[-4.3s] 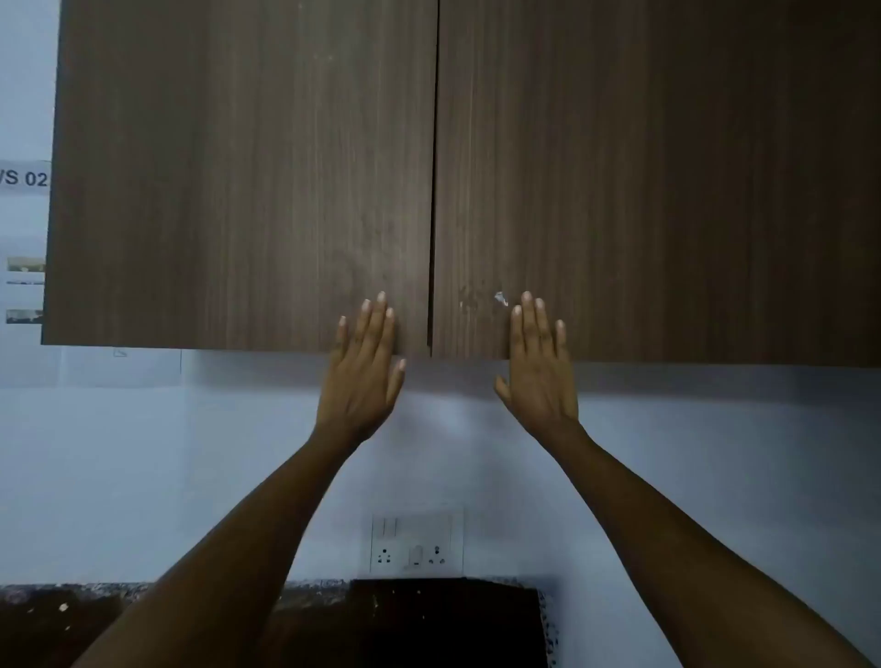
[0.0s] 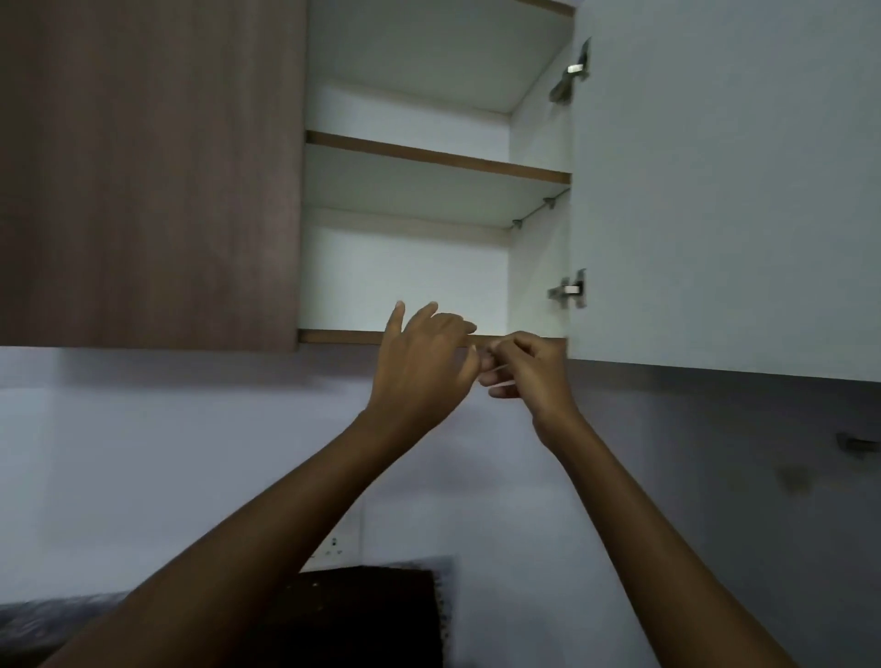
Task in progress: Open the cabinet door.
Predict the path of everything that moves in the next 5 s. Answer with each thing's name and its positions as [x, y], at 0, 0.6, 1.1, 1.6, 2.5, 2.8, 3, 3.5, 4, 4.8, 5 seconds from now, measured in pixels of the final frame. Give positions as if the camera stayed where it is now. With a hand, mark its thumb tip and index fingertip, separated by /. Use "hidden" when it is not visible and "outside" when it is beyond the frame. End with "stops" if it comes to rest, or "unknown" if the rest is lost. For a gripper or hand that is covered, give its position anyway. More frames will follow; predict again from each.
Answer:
wooden cabinet door, left-hinged: [149, 174] [149, 174] [92, 151] [93, 148] outside outside outside hidden hidden hidden hidden
left hand: [471, 344]/[470, 325] [291, 331]/[272, 282] unknown
right hand: [500, 345]/[491, 356] [288, 300]/[309, 285] [276, 297]/[289, 286] [261, 285]/[276, 277] [142, 255]/[183, 237] outside/[61, 203] outside unknown

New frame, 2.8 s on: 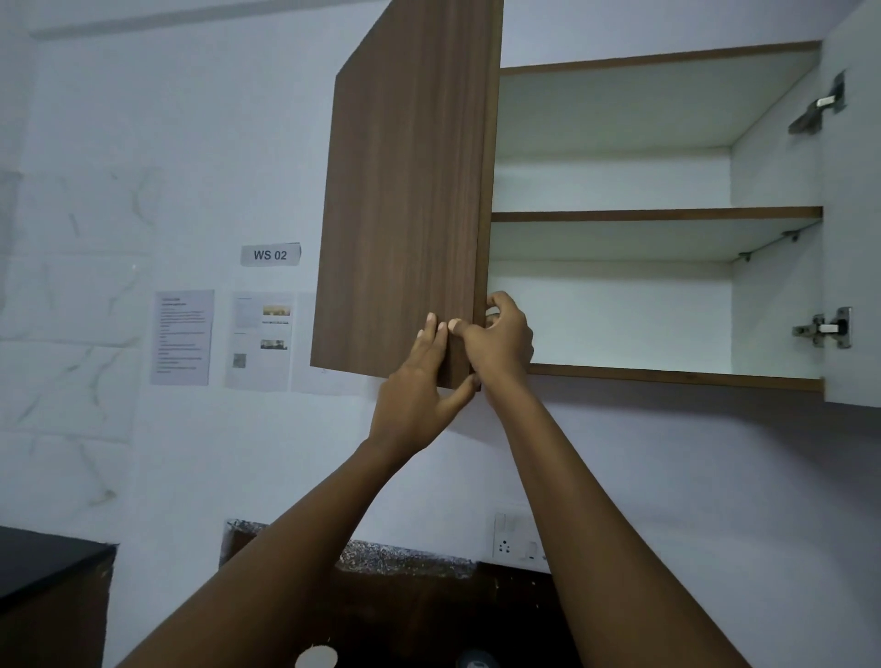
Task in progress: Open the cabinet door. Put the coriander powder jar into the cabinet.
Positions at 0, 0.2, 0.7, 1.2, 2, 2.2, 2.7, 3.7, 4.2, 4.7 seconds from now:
wooden cabinet door, left-hinged: [409, 200] [368, 182] [230, 152] [138, 165] [114, 170] [108, 176] [123, 291] stops
left hand: [477, 372]/[444, 312] [428, 376]/[398, 309] [246, 366]/[256, 327] [76, 358]/[90, 379] outside/[24, 376] outside/[30, 384] [68, 569]/[100, 536] outside outside outside
right hand: [458, 316]/[473, 302] [415, 307]/[429, 293] [239, 296]/[251, 288] [97, 298]/[118, 279] [6, 321]/[48, 276] outside/[38, 297] [65, 559]/[125, 512] outside outside outside

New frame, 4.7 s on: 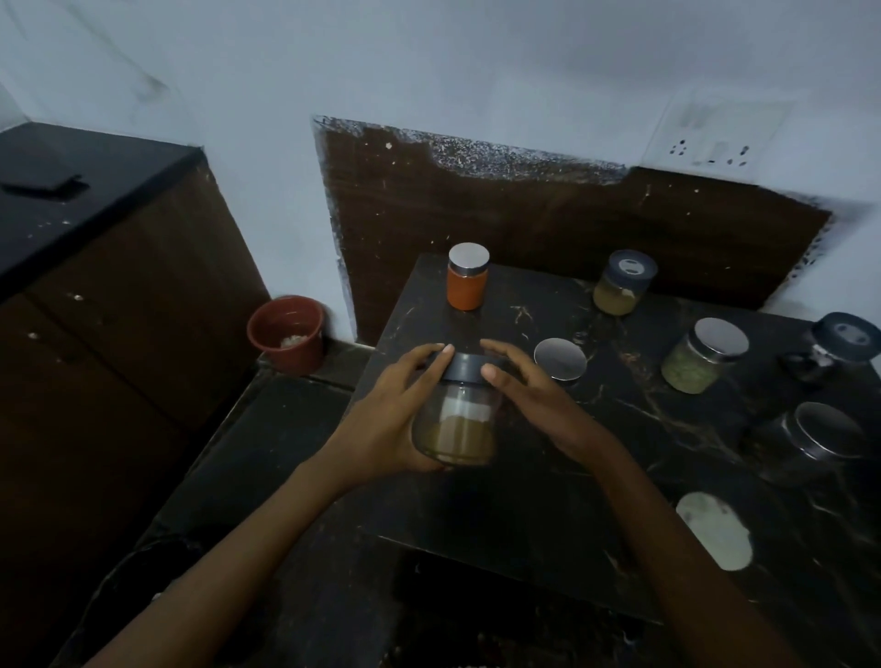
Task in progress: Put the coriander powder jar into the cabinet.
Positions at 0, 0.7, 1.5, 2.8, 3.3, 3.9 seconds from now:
coriander powder jar with grey lid: [460, 410] [488, 399] [502, 398] [507, 392] [494, 391] [523, 229]
left hand: [459, 465]/[454, 340] [484, 464]/[476, 329] [496, 460]/[480, 327] [501, 464]/[493, 320] [483, 464]/[474, 317] [507, 314]/[506, 159]
right hand: [479, 367]/[477, 338] [486, 455]/[503, 330] [511, 471]/[524, 329] [509, 459]/[527, 324] [503, 455]/[527, 321] [524, 319]/[567, 159]

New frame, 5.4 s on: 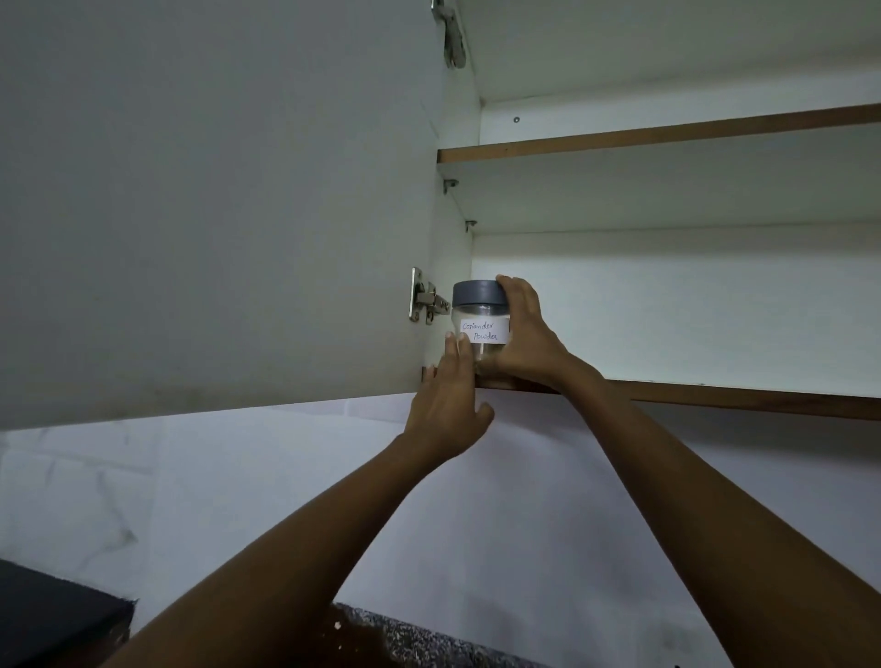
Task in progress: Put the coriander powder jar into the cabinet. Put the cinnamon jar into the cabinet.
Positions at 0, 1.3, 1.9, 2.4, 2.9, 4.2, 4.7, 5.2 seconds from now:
left hand: [488, 399]/[462, 329] outside unknown
right hand: [469, 362]/[496, 279] outside unknown

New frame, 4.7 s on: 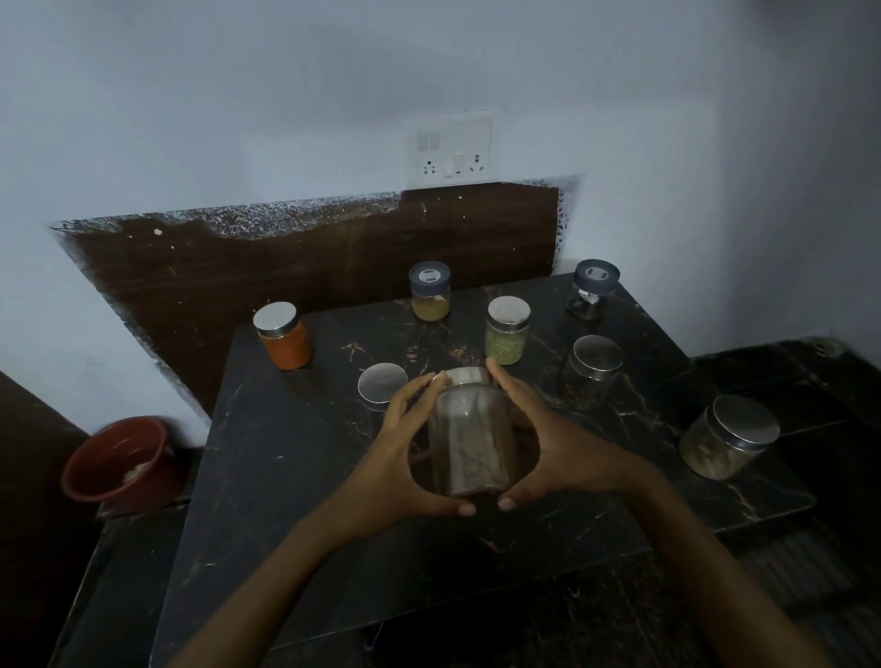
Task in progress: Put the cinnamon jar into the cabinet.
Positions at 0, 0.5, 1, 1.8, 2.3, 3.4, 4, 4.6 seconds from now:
cinnamon jar with silver lid: [471, 434] [465, 429] [460, 427] [494, 428] [566, 349] outside outside outside
left hand: [480, 513]/[450, 374] [472, 508]/[448, 374] [472, 505]/[448, 372] [500, 506]/[457, 369] [547, 427]/[494, 298] outside outside outside
right hand: [494, 502]/[488, 355] [495, 499]/[488, 351] [494, 494]/[482, 348] [523, 493]/[490, 357] [559, 415]/[546, 284] outside outside outside

